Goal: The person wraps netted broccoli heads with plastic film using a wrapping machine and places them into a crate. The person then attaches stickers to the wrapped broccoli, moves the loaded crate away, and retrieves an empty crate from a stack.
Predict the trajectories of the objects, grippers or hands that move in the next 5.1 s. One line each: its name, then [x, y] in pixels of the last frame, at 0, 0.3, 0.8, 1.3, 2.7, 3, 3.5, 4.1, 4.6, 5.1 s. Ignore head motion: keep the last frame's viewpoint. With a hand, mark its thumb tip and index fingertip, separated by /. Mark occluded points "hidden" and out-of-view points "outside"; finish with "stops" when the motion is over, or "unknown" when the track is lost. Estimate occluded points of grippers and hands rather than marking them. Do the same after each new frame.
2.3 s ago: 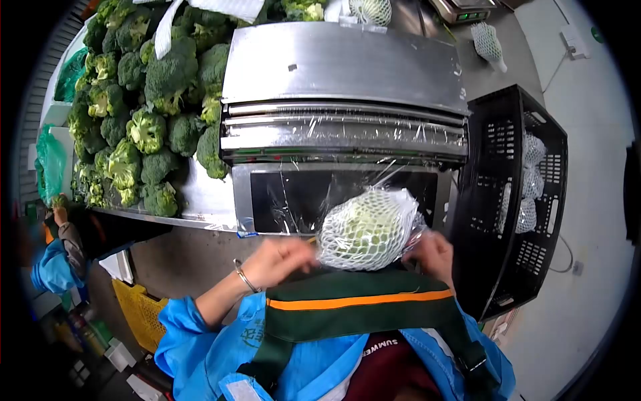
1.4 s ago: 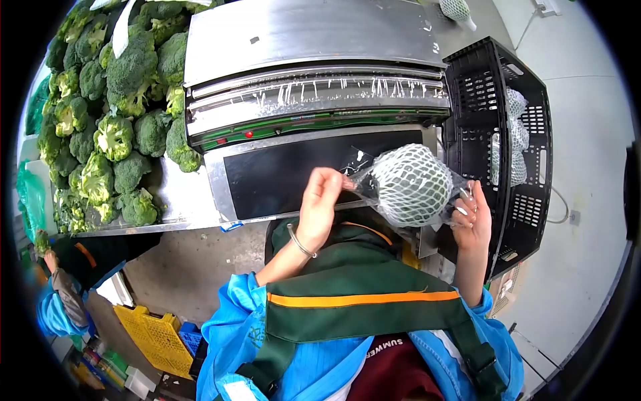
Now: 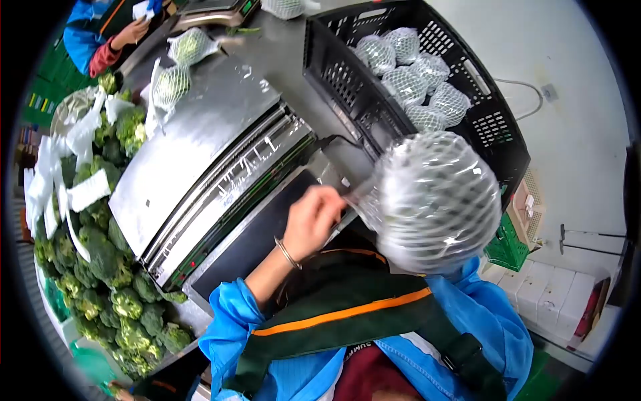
netted broccoli head: [437, 203] [309, 306] [390, 241] [467, 136] stops
netted broccoli head: [170, 86] [170, 86] [170, 86] [170, 86] [170, 86] [170, 86] [170, 86] [263, 231] [282, 256] [313, 288]
clear plastic film: [365, 204] hidden hidden hidden [189, 219] [186, 229] [177, 134] [207, 202] [263, 253] hidden
left hand: [340, 204]/[337, 203] [297, 218]/[308, 217] [379, 216]/[378, 165] unknown
right hand: [387, 183]/[380, 170] [412, 192]/[408, 169] [479, 241]/[453, 281] [493, 140]/[481, 133] [250, 145]/[265, 132] [246, 171]/[256, 172] [189, 84]/[179, 77] [252, 258]/[211, 217] [319, 238]/[320, 248] [305, 273]/[302, 270]

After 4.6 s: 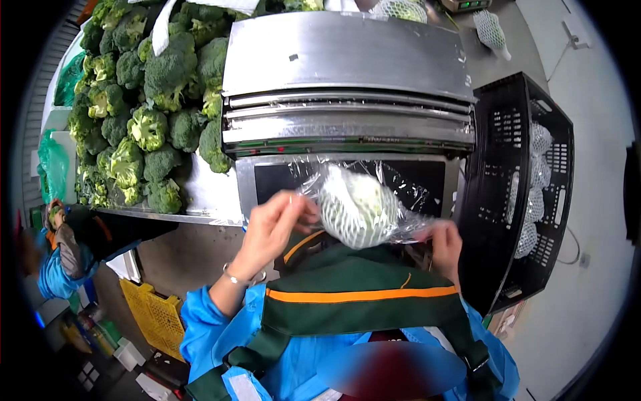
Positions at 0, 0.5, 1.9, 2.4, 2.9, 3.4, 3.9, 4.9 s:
netted broccoli head: [359, 209] [344, 249] [506, 245] hidden hidden hidden hidden hidden
netted broccoli head: [399, 10] hidden [402, 17] [390, 46] [378, 44] stops
clear plastic film: [401, 200] hidden hidden hidden [372, 121] [373, 120] [375, 121] [368, 121]
left hand: [300, 199]/[311, 205] [322, 237]/[327, 238] [414, 17]/[407, 0] [378, 53]/[409, 32] [302, 111]/[308, 99] [308, 109]/[307, 103] [313, 116]/[311, 107] [292, 102]/[296, 88]
right hand: [436, 224]/[429, 231] [362, 237]/[357, 232] [516, 249]/[499, 245] [560, 192]/[566, 180] [444, 112]/[435, 104] [444, 123]/[440, 120] [439, 113]/[436, 112] [444, 115]/[440, 113]

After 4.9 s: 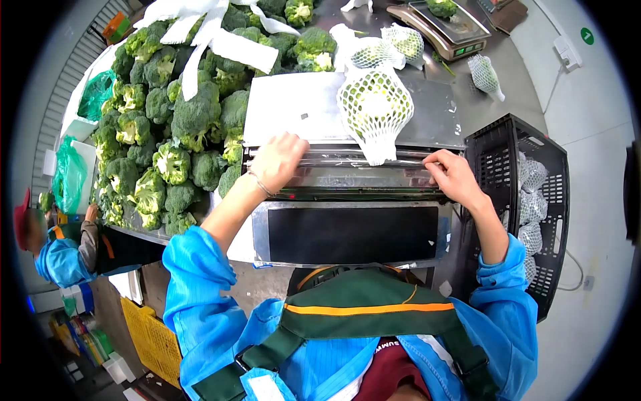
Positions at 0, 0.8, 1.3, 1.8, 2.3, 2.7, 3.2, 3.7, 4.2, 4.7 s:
netted broccoli head: [375, 106] [375, 106] [375, 106] [375, 106] [375, 106] [384, 145] [365, 256] [352, 284] [373, 304] [516, 305]
clear plastic film: [365, 175] [362, 175] [355, 175] [361, 179] [358, 123] [384, 142] [377, 230] [348, 283] hidden hidden
left hand: [302, 159]/[305, 147] [297, 171]/[300, 156] [281, 164]/[288, 159] [257, 191]/[264, 192] [319, 106]/[335, 60] [348, 161]/[361, 99] [320, 276]/[330, 272] [277, 272]/[283, 279] [373, 264]/[385, 264] [492, 161]/[492, 133]
right hand: [430, 167]/[428, 165] [428, 170]/[426, 168] [426, 167]/[425, 166] [467, 211]/[463, 208] [414, 119]/[406, 73] [403, 177]/[397, 125] [419, 272]/[399, 266] [415, 278]/[418, 281] [409, 288]/[381, 270] [541, 294]/[524, 290]

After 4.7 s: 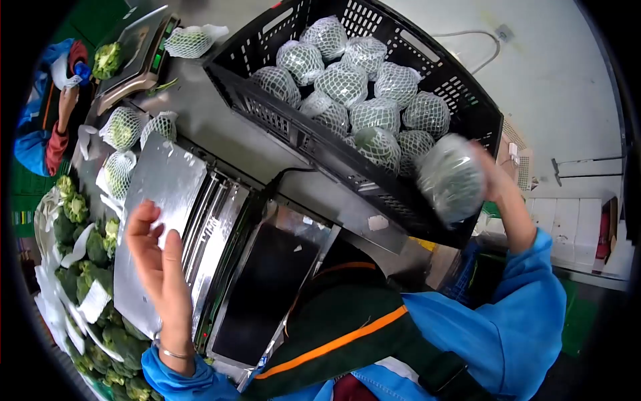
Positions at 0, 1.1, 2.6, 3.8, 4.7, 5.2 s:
netted broccoli head: [120, 172] [121, 163] [133, 294] [264, 330] [308, 342] [252, 209]
clear plastic film: hidden hidden [182, 329] [277, 309] hidden hidden
left hand: [172, 235]/[148, 205] [145, 129]/[124, 119] [181, 369]/[194, 375] [263, 382]/[261, 361] [283, 342]/[279, 336] [206, 379]/[190, 385]
right hand: [465, 142]/[441, 156] [409, 202]/[406, 169] [213, 267]/[225, 260] [302, 298]/[295, 313] [304, 337]/[298, 335] [253, 177]/[239, 175]

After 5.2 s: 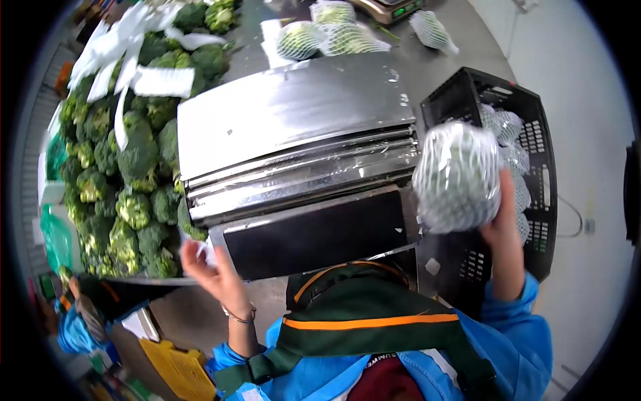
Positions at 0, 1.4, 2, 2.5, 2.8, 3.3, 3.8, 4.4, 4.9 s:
netted broccoli head: [458, 176] [355, 86] stops
strip of blue and white stickers: hidden [482, 320] [537, 282] [522, 247] [524, 249] [501, 242] [494, 250] [523, 258] [503, 336]
blue and white sticker: hidden hidden [498, 130] [469, 119] stops
blue and white sticker: hidden hidden hidden hidden hidden hidden [535, 199] [481, 172] [481, 172]
left hand: [216, 251]/[189, 240] [481, 329]/[485, 318] [531, 304]/[525, 252] [518, 254]/[519, 228] [517, 263]/[507, 258] [501, 266]/[505, 229] [494, 265]/[483, 263] [517, 268]/[520, 258] [542, 288]/[535, 258]
right hand: [502, 166]/[472, 153] [509, 331]/[518, 308] [509, 127]/[504, 113] [504, 147]/[511, 118] [548, 246]/[550, 237] [497, 126]/[499, 105] [556, 186]/[556, 178] [538, 215]/[537, 182] [508, 232]/[506, 217]

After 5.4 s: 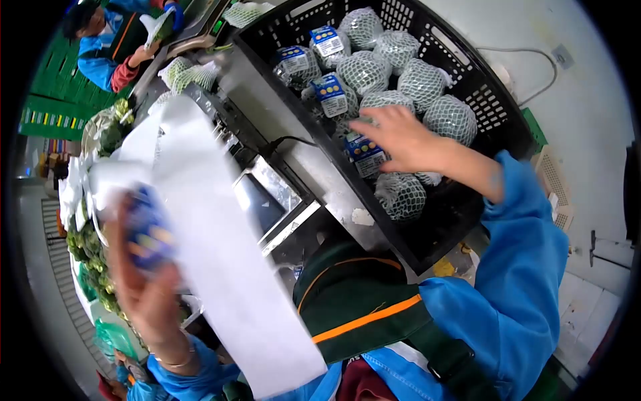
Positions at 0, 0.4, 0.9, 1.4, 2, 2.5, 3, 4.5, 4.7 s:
strip of blue and white stickers: [190, 221] [279, 238] [263, 176] [318, 153] [293, 134] [320, 156] [315, 164] [324, 213] [355, 186]
blue and white sticker: hidden hidden hidden [322, 94] [357, 24] stops
blue and white sticker: hidden hidden hidden hidden hidden hidden hidden [462, 116] [457, 104]
left hand: [163, 264]/[115, 200] [299, 238]/[287, 221] [273, 202]/[245, 159] [309, 159]/[310, 168] [292, 153]/[292, 125] [312, 171]/[304, 150] [307, 182]/[296, 170] [315, 239]/[317, 191] [344, 207]/[347, 181]
right hand: [377, 161]/[358, 127] [303, 240]/[276, 212] [363, 66]/[351, 41] [311, 48]/[303, 42] [360, 27]/[356, 5] [389, 24]/[385, 11] [343, 63]/[333, 48] [466, 125]/[460, 91] [440, 98]/[447, 67]

